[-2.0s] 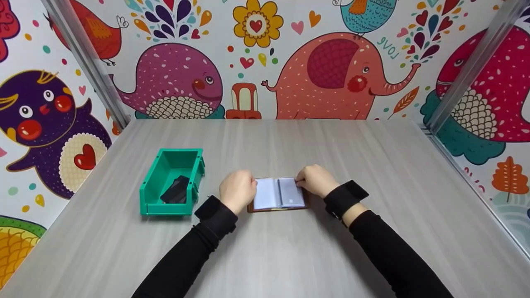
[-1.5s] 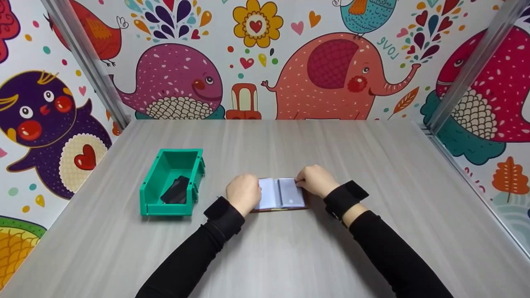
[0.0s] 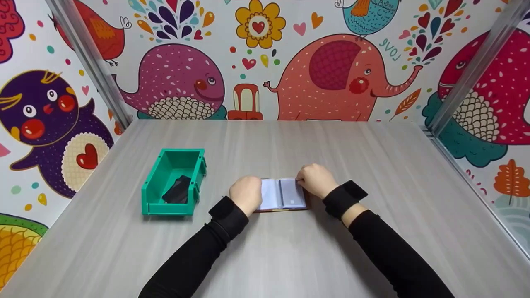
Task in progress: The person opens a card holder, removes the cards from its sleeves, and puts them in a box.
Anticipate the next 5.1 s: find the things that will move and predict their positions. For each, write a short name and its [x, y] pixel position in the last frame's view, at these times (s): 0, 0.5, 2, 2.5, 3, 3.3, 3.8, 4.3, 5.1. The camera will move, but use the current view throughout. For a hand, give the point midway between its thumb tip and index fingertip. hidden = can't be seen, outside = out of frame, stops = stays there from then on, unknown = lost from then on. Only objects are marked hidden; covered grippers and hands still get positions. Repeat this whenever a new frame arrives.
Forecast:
right hand: [298, 186] [298, 187] [282, 192] [275, 193] [274, 195] [273, 195] [273, 195] [273, 195] [285, 185]

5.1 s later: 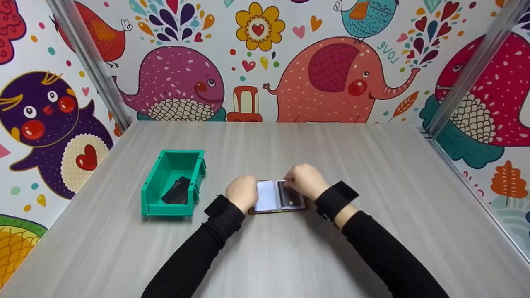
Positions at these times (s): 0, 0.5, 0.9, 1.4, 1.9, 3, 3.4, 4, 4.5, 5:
left hand: [253, 195] [253, 194] [253, 195] [253, 194] [253, 195] [275, 196] stops
right hand: [284, 186] [298, 185] [298, 189] stops

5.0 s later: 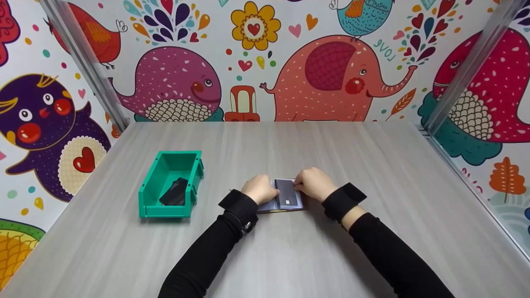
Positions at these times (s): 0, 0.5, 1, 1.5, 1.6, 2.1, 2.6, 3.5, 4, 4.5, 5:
black chip card: [286, 194] [286, 193] [280, 194] [273, 192] [273, 191] [271, 191] [266, 185] [223, 174] [196, 170] [170, 167] [165, 176]
left hand: [274, 195] [275, 196] [269, 196] [261, 194] [260, 193] [259, 193] [251, 188] [208, 179] [179, 177] [156, 175] [151, 180]

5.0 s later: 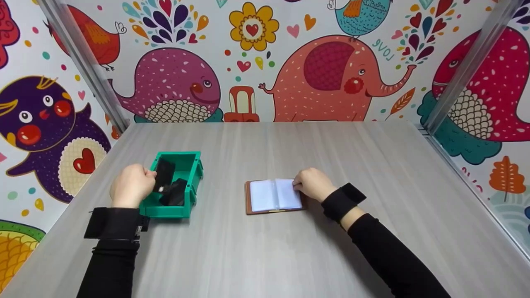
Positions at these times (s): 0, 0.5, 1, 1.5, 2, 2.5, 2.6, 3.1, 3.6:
black chip card: [164, 176] [172, 194] stops
left hand: [150, 180] [154, 180] [210, 181] [241, 193] [251, 199] stops

